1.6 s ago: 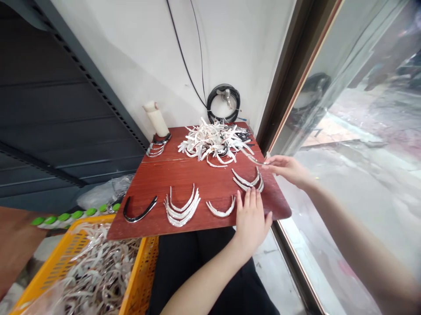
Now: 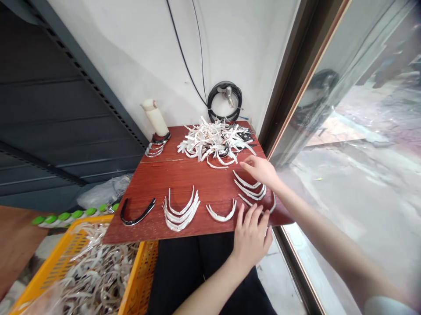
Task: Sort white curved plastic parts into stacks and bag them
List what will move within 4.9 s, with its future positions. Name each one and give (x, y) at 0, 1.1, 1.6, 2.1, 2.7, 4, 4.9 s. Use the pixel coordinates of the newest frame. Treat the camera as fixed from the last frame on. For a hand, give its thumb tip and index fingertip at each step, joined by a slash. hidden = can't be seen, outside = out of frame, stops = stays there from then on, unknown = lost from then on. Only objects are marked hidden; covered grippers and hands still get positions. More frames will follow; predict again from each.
white curved part: (217, 167) (210, 170) (186, 199) (178, 199) (180, 208) hidden hidden
left hand: (271, 228)/(271, 211) (256, 256)/(261, 239) (180, 231)/(175, 218) (180, 231)/(176, 217) (180, 230)/(175, 217) (160, 252)/(151, 239) outside
right hand: (242, 163)/(244, 166) (214, 170)/(213, 172) (189, 186)/(193, 188) (176, 199)/(181, 201) (180, 205)/(184, 207) (182, 225)/(177, 221) (179, 234)/(177, 218)

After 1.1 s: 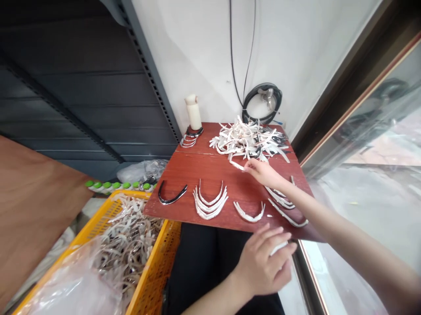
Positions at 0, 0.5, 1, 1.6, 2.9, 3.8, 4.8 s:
small clear plastic bag: hidden hidden hidden hidden hidden outside (163, 298)
white curved part: (241, 168) (215, 191) (206, 189) (206, 197) hidden hidden hidden
left hand: (288, 261)/(296, 246) (208, 218)/(206, 205) (208, 218)/(206, 205) (208, 218)/(205, 205) (191, 232)/(185, 219) (82, 304)/(72, 308) outside/(181, 296)
right hand: (246, 168)/(245, 171) (223, 179)/(225, 181) (208, 189)/(211, 191) (210, 195)/(212, 198) (211, 213)/(207, 208) (207, 221)/(206, 206) (186, 272)/(191, 283)

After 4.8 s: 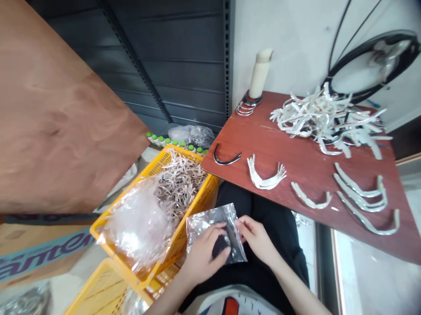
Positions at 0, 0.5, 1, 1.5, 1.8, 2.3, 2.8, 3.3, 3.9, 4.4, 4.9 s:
stack of white curved parts: (266, 184) (266, 184) (266, 184) (266, 184) (264, 182) (262, 183) (261, 184) (262, 186) (258, 186) (257, 188) (244, 244)
small clear plastic bag: (214, 233) (221, 215) (222, 220) (220, 209) (224, 208) (226, 207) (226, 206) (227, 206) (224, 209) stops
left hand: (227, 251)/(228, 237) (234, 232)/(234, 232) (228, 236)/(234, 234) (220, 223)/(218, 222) (226, 226)/(230, 227) (229, 226)/(236, 224) (229, 225)/(237, 222) (225, 226)/(234, 221) (221, 225)/(229, 216) (224, 224)/(231, 213) (224, 225)/(228, 212)
right hand: (236, 222)/(236, 232) (229, 237)/(233, 243) (229, 224)/(236, 233) (244, 217)/(246, 223) (261, 191)/(265, 183) (261, 187)/(261, 185) (260, 186)/(262, 182) (258, 184)/(259, 182) (257, 188)/(255, 185) (255, 191)/(254, 188) (254, 247)/(250, 246)

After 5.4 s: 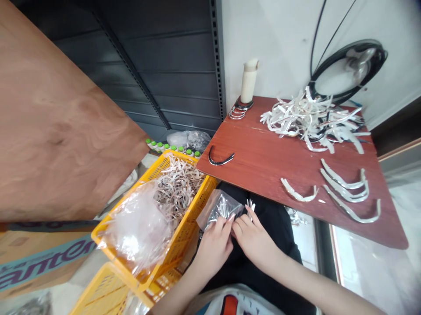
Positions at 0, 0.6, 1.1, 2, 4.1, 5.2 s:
stack of white curved parts: (232, 222) (232, 223) (232, 220) (215, 224) hidden hidden
left hand: (223, 237)/(233, 214) (224, 231)/(230, 211) (223, 232)/(230, 211) (221, 240)/(229, 212) (153, 225)/(150, 216) (252, 207)/(260, 200)
right hand: (238, 228)/(232, 228) (241, 209)/(245, 210) (238, 202)/(243, 212) (231, 225)/(229, 223) (267, 177)/(261, 173) (299, 165)/(295, 170)

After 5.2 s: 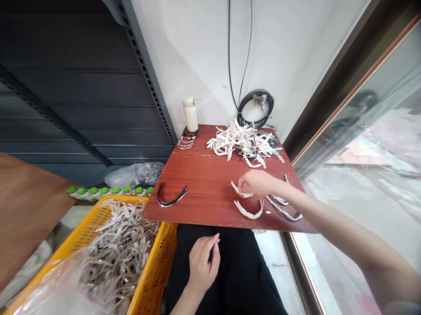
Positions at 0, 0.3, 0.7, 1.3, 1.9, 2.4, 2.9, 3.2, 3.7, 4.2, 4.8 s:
white curved part: (243, 195) (246, 207) stops
white curved part: (254, 166) (254, 166) (252, 164) (221, 192) (211, 216) stops
white curved part: hidden hidden hidden hidden hidden (257, 125) (202, 188) (205, 207) (206, 211) (210, 214) (210, 214)
left hand: (214, 247)/(220, 237) (245, 240)/(251, 226) (255, 223)/(256, 212) (236, 231)/(232, 220) (212, 220)/(215, 209) (210, 219)/(213, 209) (209, 221)/(203, 209) (209, 221)/(202, 211) (209, 219)/(201, 208) (209, 219)/(210, 212) (208, 219)/(210, 212)
right hand: (245, 187)/(243, 192) (244, 202)/(246, 206) (250, 164)/(253, 163) (221, 193)/(223, 194) (248, 148)/(246, 147) (260, 128)/(256, 129) (200, 189)/(204, 193) (201, 204)/(198, 202) (211, 208)/(212, 212) (234, 150)/(233, 151) (244, 132)/(246, 133)

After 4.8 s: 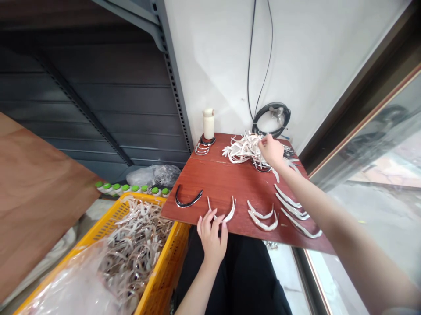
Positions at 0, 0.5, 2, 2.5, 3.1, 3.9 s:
white curved part: (259, 143) (236, 160) (222, 214) stops
right hand: (260, 142)/(262, 143) (234, 163)/(232, 156) (254, 160)/(254, 159) (262, 155)/(259, 154) (261, 162)/(259, 161) (267, 142)/(259, 144)

